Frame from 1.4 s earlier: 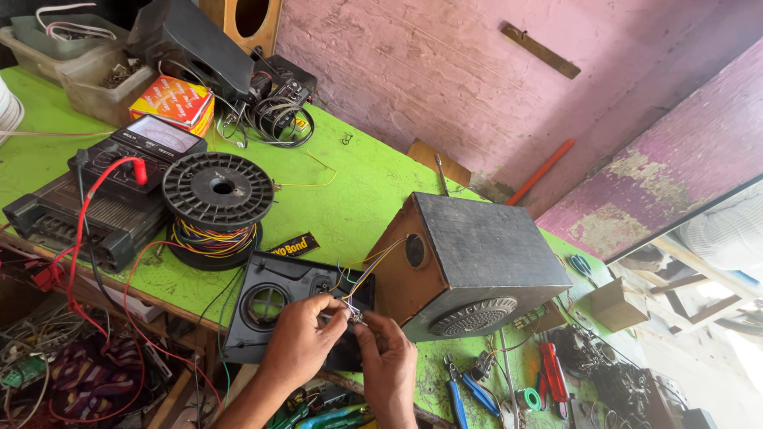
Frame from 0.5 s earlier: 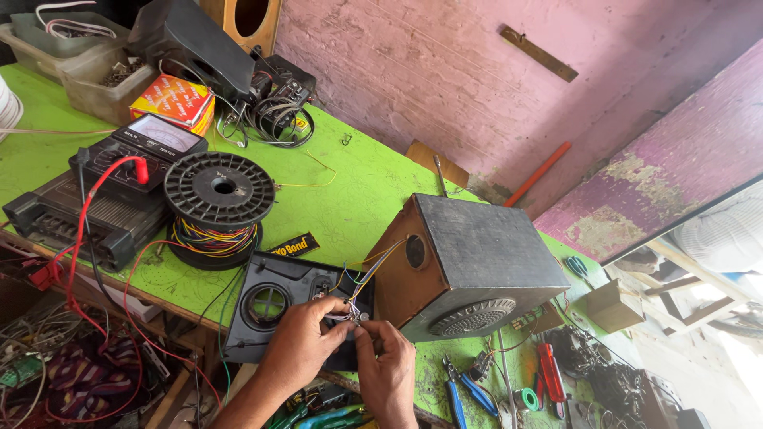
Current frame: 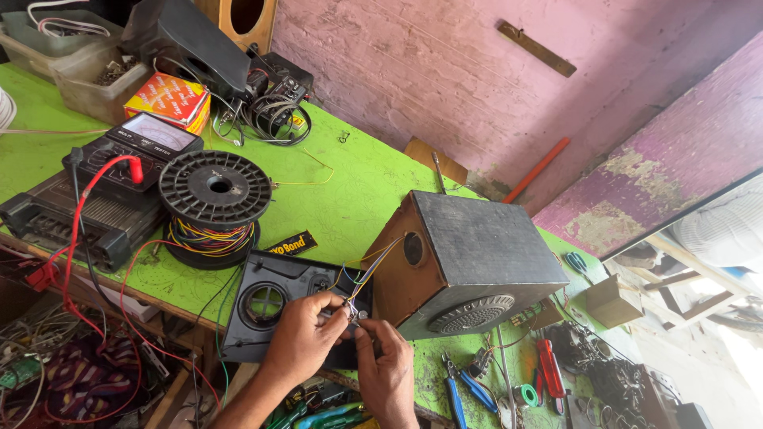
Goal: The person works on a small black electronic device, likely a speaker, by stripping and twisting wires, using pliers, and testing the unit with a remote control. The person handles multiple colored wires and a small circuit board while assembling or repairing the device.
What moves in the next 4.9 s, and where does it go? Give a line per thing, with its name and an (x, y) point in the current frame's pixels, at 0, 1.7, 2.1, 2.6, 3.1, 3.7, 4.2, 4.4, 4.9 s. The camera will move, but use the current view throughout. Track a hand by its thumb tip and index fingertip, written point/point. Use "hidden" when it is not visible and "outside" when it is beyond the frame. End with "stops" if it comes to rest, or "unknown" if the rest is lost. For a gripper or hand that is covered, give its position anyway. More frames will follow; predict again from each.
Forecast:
small metal potentiometer with colored wires: (352, 313) (340, 296) (339, 334) (319, 335) (338, 328) (358, 312) (366, 314) stops
blue-handled soldering iron: hidden outside outside outside outside (485, 420) (434, 368) stops
left hand: (349, 309)/(348, 313) (340, 294)/(342, 294) (333, 334)/(334, 333) (312, 334)/(317, 332) (332, 328)/(337, 325) (355, 308)/(359, 311) (362, 305)/(364, 309) (365, 305)/(365, 309) (370, 306)/(368, 310)

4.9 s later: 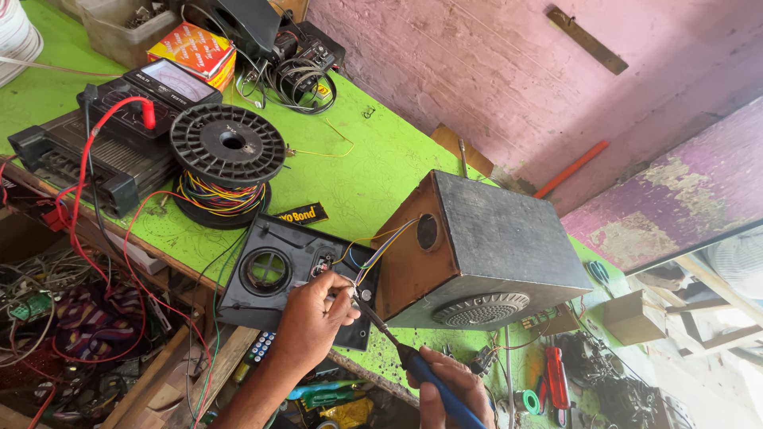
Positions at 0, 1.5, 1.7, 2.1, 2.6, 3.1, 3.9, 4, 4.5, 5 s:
small metal potentiometer with colored wires: (354, 299) (350, 290) (334, 289) (316, 288) (340, 289) (341, 282) (352, 272) (351, 273) (346, 269) (345, 273)
blue-handled soldering iron: (414, 361) hidden outside outside hidden hidden hidden hidden hidden hidden
left hand: (354, 291)/(353, 295) (346, 294)/(344, 290) (325, 292)/(327, 287) (306, 279)/(307, 274) (336, 285)/(335, 281) (338, 277)/(340, 274) (343, 275)/(337, 272) (343, 274)/(334, 273) (347, 273)/(334, 270) (351, 273)/(340, 269)

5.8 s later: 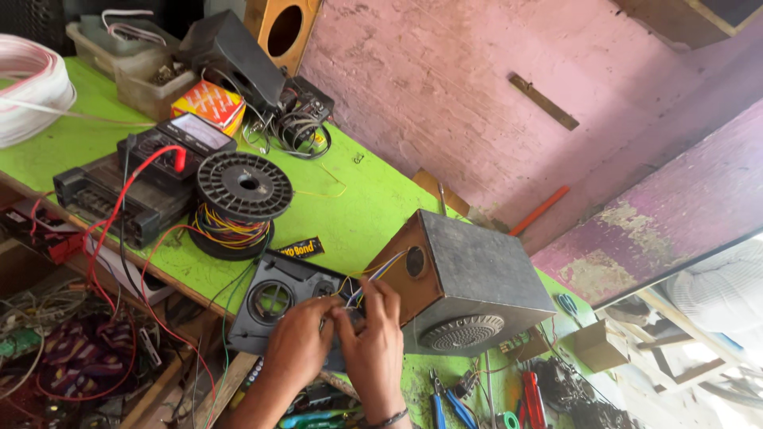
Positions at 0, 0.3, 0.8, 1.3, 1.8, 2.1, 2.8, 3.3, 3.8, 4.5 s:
left hand: (332, 315)/(336, 303) (333, 290)/(324, 279) (358, 294)/(353, 275) (353, 294)/(356, 280) (357, 298)/(359, 287) (358, 299)/(362, 288) (359, 296)/(364, 288) stops
right hand: (346, 313)/(358, 290) (356, 308)/(360, 303) (359, 318)/(368, 305) (361, 299)/(367, 293) (362, 303)/(364, 294) (361, 303)/(363, 294) (370, 308)/(386, 293) (369, 302)/(372, 293) (371, 304)/(373, 295) (374, 307)/(376, 295)

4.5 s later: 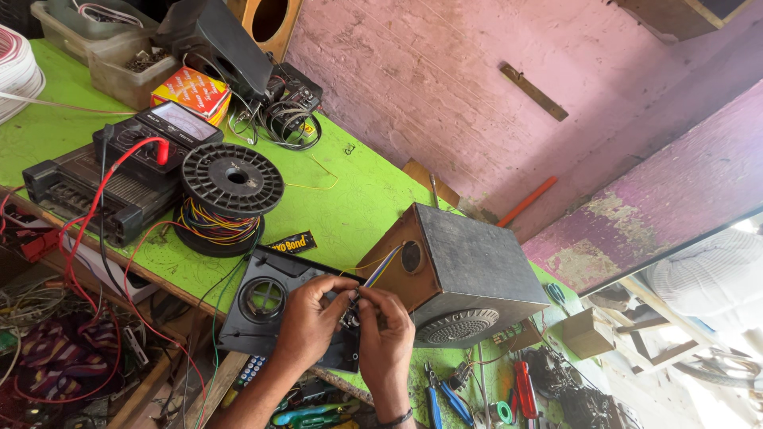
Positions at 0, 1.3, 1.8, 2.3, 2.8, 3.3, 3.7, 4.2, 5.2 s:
left hand: (355, 293)/(358, 287) (344, 324)/(335, 256) (343, 291)/(344, 284) (351, 290)/(354, 289) (356, 299)/(361, 292) (353, 297)/(357, 287) (358, 302)/(357, 303) (357, 299)/(360, 293) (356, 302)/(355, 279)
right hand: (366, 303)/(367, 290) (349, 325)/(351, 331) (353, 299)/(359, 288) (358, 299)/(364, 289) (369, 299)/(371, 293) (374, 301)/(372, 297) (371, 306)/(367, 299) (372, 306)/(372, 299) (369, 310)/(390, 281)

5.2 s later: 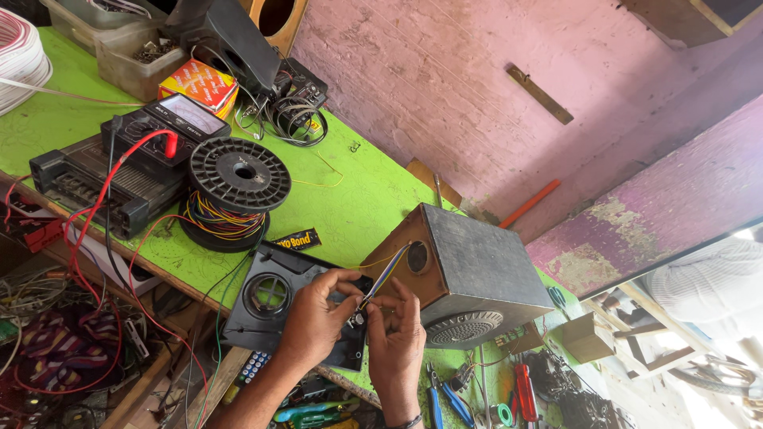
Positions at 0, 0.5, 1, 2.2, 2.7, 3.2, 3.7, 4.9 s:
small metal potentiometer with colored wires: (358, 316) (359, 315) (354, 314) (347, 311) (351, 313) (340, 304) stops
left hand: (359, 301)/(358, 277) (359, 303)/(359, 279) (354, 293)/(355, 278) (345, 326)/(329, 327) (343, 318)/(335, 313) (336, 309)/(338, 303) (337, 311)/(339, 306) (339, 316)/(339, 310)
right hand: (372, 309)/(394, 280) (373, 306)/(391, 279) (375, 316)/(397, 292) (354, 313)/(364, 287) (382, 291)/(380, 293) (357, 311)/(351, 301) (356, 309)/(344, 292) (352, 306)/(351, 299)

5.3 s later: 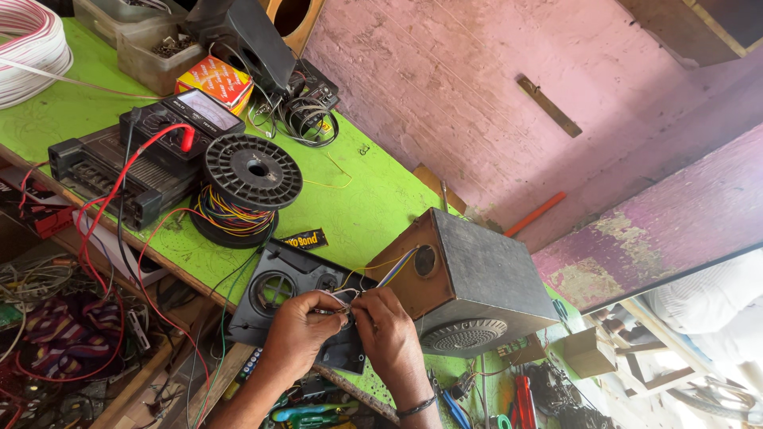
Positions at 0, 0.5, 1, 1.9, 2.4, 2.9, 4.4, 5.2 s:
left hand: (344, 320)/(344, 312) (339, 316)/(337, 307) (338, 312)/(337, 304) (337, 312)/(336, 305) (338, 315)/(338, 307) (340, 315)/(341, 308) (361, 293)/(367, 284) (358, 290)/(359, 291)
right hand: (358, 312)/(357, 304) (373, 314)/(362, 297) (365, 318)/(384, 300) (362, 308)/(358, 297) (353, 308)/(355, 305) (351, 309)/(354, 306) (370, 298)/(367, 293) (371, 306)/(373, 296)

